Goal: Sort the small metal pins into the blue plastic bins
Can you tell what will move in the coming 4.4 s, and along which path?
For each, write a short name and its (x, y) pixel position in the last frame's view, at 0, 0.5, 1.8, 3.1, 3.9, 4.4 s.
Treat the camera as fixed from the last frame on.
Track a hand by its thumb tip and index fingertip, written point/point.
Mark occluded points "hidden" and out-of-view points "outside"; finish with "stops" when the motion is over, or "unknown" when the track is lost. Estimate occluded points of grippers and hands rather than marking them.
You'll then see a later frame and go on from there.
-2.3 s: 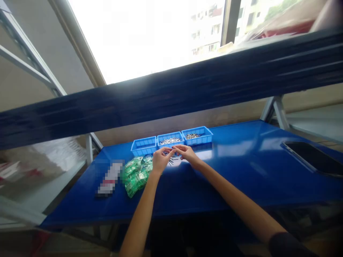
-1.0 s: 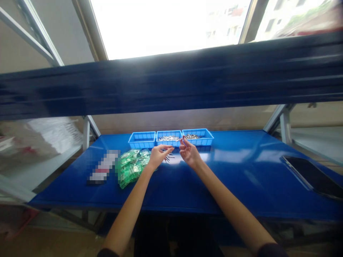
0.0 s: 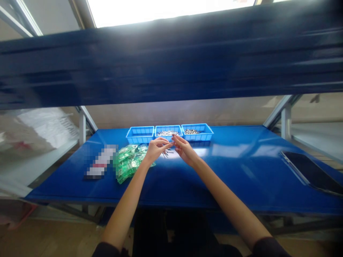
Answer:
small metal pin: (173, 141) (166, 143) (165, 144) (169, 140) (172, 140) (175, 142)
left hand: (173, 144)/(171, 146) (168, 139)/(167, 139) (167, 139)/(165, 143) (168, 140)/(166, 138) (172, 143)/(169, 142) (159, 135)/(160, 135)
right hand: (173, 138)/(170, 134) (166, 145)/(164, 145) (165, 146)/(164, 148) (171, 139)/(168, 137) (173, 138)/(171, 138) (176, 141)/(175, 143)

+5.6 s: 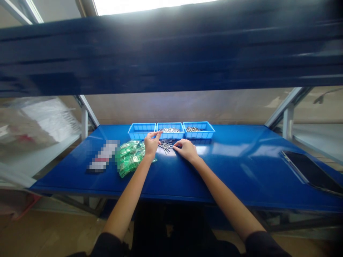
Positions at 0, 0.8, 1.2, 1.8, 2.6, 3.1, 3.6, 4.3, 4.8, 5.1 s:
small metal pin: (173, 147) (175, 137) (170, 139) (167, 146) (171, 142) (168, 140) (169, 139) (173, 136) (175, 134) (175, 128)
left hand: (162, 132)/(161, 133) (173, 139)/(168, 142) (170, 137)/(167, 137) (173, 139)/(170, 139) (172, 139)/(169, 141) (169, 136)/(168, 138) (171, 136)/(170, 138) (171, 138)/(170, 137) (164, 133)/(161, 130) (158, 130)/(157, 131)
right hand: (174, 147)/(174, 147) (176, 135)/(174, 140) (171, 140)/(170, 143) (164, 149)/(164, 150) (171, 143)/(167, 145) (169, 143)/(168, 147) (169, 142)/(167, 143) (175, 135)/(174, 137) (176, 135)/(176, 136) (175, 129)/(174, 128)

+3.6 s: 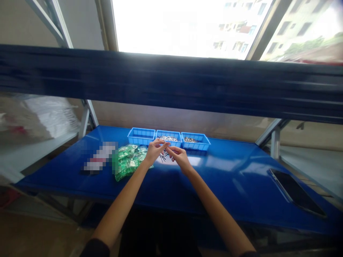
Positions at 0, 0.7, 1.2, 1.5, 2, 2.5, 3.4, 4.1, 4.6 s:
small metal pin: (167, 146) (171, 145) (173, 143) (173, 137) hidden hidden hidden hidden hidden
small metal pin: hidden hidden hidden hidden hidden (164, 157) (170, 143) (165, 144) (170, 143)
left hand: (170, 144)/(168, 146) (169, 146)/(168, 145) (163, 141)/(159, 137) (157, 137)/(156, 138) (161, 139)/(159, 140) (158, 137)/(155, 139) (169, 145)/(166, 146) (164, 140)/(163, 142) (167, 144)/(166, 144)
right hand: (166, 149)/(164, 150) (174, 144)/(172, 146) (174, 144)/(173, 145) (174, 137)/(173, 137) (162, 160)/(164, 156) (166, 156)/(167, 158) (171, 142)/(169, 144) (166, 145)/(165, 146) (172, 141)/(171, 143)

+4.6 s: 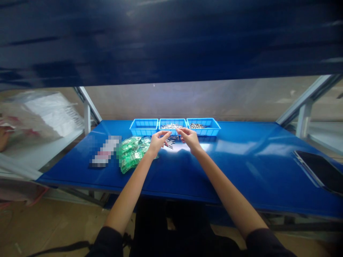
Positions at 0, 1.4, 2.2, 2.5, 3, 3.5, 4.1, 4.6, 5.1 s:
small metal pin: hidden (170, 145) (171, 140) (170, 134) (168, 137) (170, 136) (170, 132) (168, 134) (177, 130)
left hand: (172, 133)/(172, 133) (168, 128)/(167, 134) (162, 125)/(162, 129) (169, 130)/(167, 131) (171, 134)/(168, 135) (172, 135)/(168, 135) (169, 131)/(166, 133) (169, 131)/(167, 132) (170, 131)/(167, 130)
right hand: (177, 129)/(176, 131) (170, 145)/(173, 146) (172, 139)/(174, 141) (170, 135)/(170, 136) (166, 140)/(168, 141) (169, 139)/(170, 138) (172, 133)/(170, 135) (168, 137)/(167, 137) (178, 130)/(176, 130)

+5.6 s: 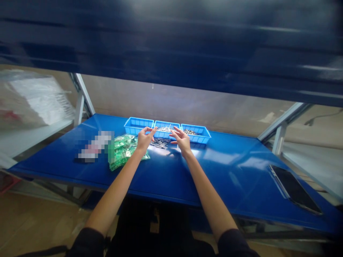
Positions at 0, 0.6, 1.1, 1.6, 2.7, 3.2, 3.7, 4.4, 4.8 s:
small metal pin: hidden hidden hidden hidden (160, 147) (169, 135) (166, 136) (168, 137) (161, 138)
left hand: (157, 128)/(155, 132) (160, 131)/(157, 134) (160, 131)/(160, 137) (157, 131)/(158, 132) (161, 132)/(161, 135) (167, 136)/(166, 135) (167, 137)/(165, 137) (168, 139)/(166, 138) (164, 133)/(161, 134)
right hand: (172, 132)/(172, 128) (163, 146)/(163, 146) (163, 146)/(163, 146) (163, 148)/(160, 146) (161, 148)/(160, 147) (170, 136)/(167, 136) (165, 136)/(164, 135) (168, 134)/(166, 136) (162, 140)/(161, 141)

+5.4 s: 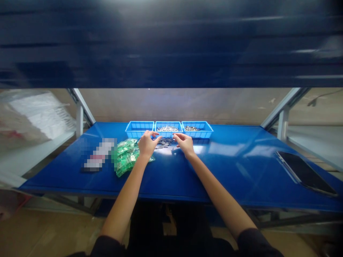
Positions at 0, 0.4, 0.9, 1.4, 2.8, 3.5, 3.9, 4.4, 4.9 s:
small metal pin: hidden hidden hidden (169, 145) (166, 137) (171, 137) (176, 134) hidden hidden
left hand: (162, 137)/(159, 135) (161, 139)/(158, 141) (160, 137)/(159, 140) (167, 145)/(163, 147) (165, 136)/(164, 136) (168, 139)/(167, 140) (162, 139)/(160, 136) (162, 143)/(161, 142) (161, 145)/(161, 146)
right hand: (174, 135)/(173, 134) (173, 135)/(171, 131) (170, 143)/(171, 141) (172, 145)/(171, 142) (167, 138)/(167, 140) (171, 137)/(171, 139) (176, 133)/(176, 134) (168, 146)/(170, 144) (170, 144)/(171, 145)

